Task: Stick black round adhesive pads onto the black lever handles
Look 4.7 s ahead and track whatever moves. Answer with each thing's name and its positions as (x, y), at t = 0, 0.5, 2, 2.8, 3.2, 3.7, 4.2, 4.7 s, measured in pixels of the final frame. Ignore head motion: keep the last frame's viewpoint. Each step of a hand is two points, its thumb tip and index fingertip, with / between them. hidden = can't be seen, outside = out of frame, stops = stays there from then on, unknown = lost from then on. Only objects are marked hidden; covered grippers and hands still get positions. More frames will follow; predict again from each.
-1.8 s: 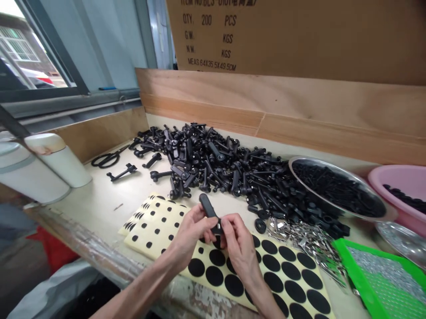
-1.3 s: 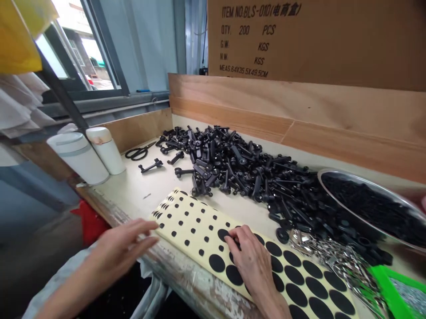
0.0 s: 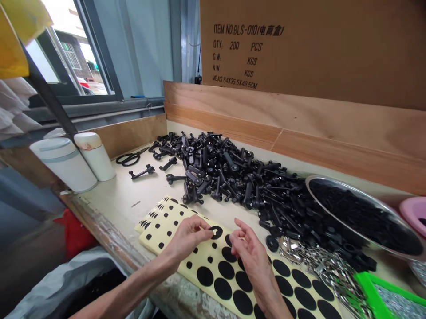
black lever handle: (190, 194) (196, 196) (237, 205) (225, 210) (228, 213) stops
black round adhesive pad: (216, 232) (227, 236) hidden (243, 225) (236, 226) stops
left hand: (214, 232)/(211, 236) (203, 205)/(205, 196) (245, 215)/(245, 217) (230, 206)/(229, 210) (234, 210)/(234, 213) stops
right hand: (230, 233)/(229, 224) (241, 241)/(241, 249) (249, 234)/(273, 212) (255, 226)/(254, 241) (245, 227)/(243, 240) stops

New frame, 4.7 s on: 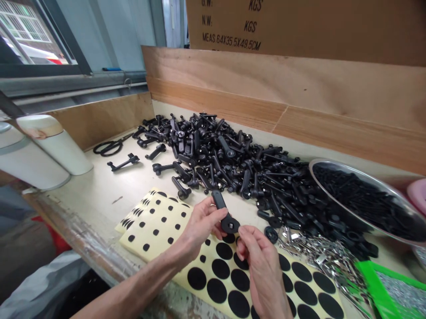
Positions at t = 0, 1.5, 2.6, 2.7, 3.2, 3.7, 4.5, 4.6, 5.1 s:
left hand: (230, 207)/(229, 209) (229, 207)/(228, 209) (235, 209)/(233, 211) (236, 211)/(235, 211) (235, 221)/(233, 213) (236, 219)/(230, 212) unknown
right hand: (241, 225)/(239, 242) (239, 225)/(239, 239) (245, 228)/(243, 240) (245, 227)/(244, 241) (242, 232)/(243, 224) (242, 224)/(238, 233) (210, 257)/(211, 269) (204, 273)/(207, 282) (208, 279)/(206, 282)

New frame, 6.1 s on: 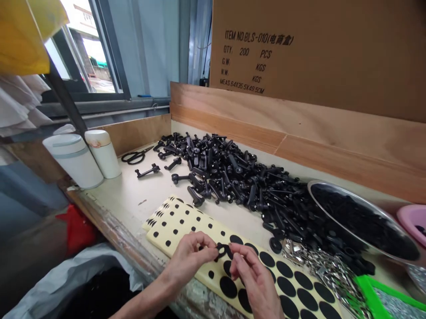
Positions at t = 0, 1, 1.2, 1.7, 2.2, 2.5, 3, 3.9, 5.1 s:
black lever handle: (196, 197) (196, 197) (196, 197) (196, 197) (196, 197) (209, 205) (251, 227) (230, 215) (234, 217)
black round adhesive pad: (223, 250) (237, 234) (240, 236) (239, 239) (271, 227) (252, 208) (277, 223) (250, 227) (242, 229)
left hand: (218, 251)/(215, 255) (236, 233)/(235, 238) (237, 234)/(234, 240) (240, 238)/(239, 243) (203, 201)/(210, 197) (213, 205)/(217, 208) (248, 215)/(245, 208) (240, 211)/(241, 216) (242, 211)/(242, 217)
right hand: (237, 251)/(231, 243) (251, 236)/(245, 237) (259, 235)/(252, 240) (245, 238)/(243, 244) (273, 237)/(269, 240) (244, 240)/(255, 218) (266, 228)/(275, 219) (261, 228)/(258, 243) (252, 229)/(250, 244)

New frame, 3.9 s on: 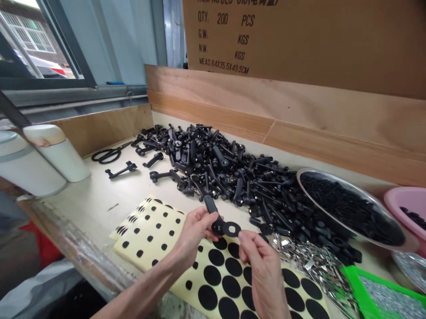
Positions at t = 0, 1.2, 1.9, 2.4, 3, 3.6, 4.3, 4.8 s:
black lever handle: (213, 214) (217, 216) (221, 216) (222, 218) (221, 220) (225, 219) (145, 279) hidden
black round adhesive pad: (232, 229) (224, 230) (230, 231) (232, 234) (230, 235) (231, 233) (132, 318) hidden
left hand: (221, 212)/(222, 217) (222, 212)/(224, 218) (230, 224)/(229, 217) (234, 233)/(231, 219) (232, 233)/(231, 220) (232, 233)/(238, 220) (140, 314)/(171, 264) (200, 266)/(209, 250)
right hand: (243, 231)/(240, 247) (233, 232)/(232, 248) (239, 234)/(234, 244) (243, 239)/(238, 244) (246, 246)/(237, 242) (242, 228)/(235, 234) (227, 248)/(220, 245) (226, 250)/(223, 247)

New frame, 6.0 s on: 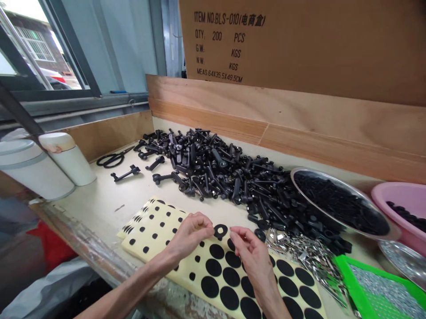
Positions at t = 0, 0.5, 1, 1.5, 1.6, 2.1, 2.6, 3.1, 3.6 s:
black lever handle: (163, 177) (163, 177) (169, 181) (237, 219) (236, 217) (224, 213) (227, 216) stops
black round adhesive pad: (220, 230) (230, 221) (238, 212) (256, 214) (256, 214) (247, 225) (235, 227) stops
left hand: (213, 227)/(212, 235) (182, 196)/(185, 187) (170, 182)/(172, 184) (245, 232)/(246, 226) (239, 225)/(242, 223) (227, 215)/(232, 217) (230, 215)/(235, 217) stops

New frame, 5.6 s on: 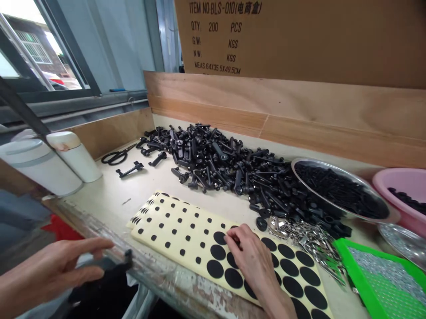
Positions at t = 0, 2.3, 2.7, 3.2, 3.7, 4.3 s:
black lever handle: (180, 175) (184, 184) (231, 218) (233, 206) (230, 209) (232, 210)
black round adhesive pad: (220, 237) (246, 212) (257, 199) (262, 216) (236, 220) (234, 223)
right hand: (228, 233)/(229, 240) (243, 228)/(248, 223) (243, 224)/(254, 208) (254, 216)/(258, 212) (244, 222)/(243, 236) (241, 223)/(241, 237)

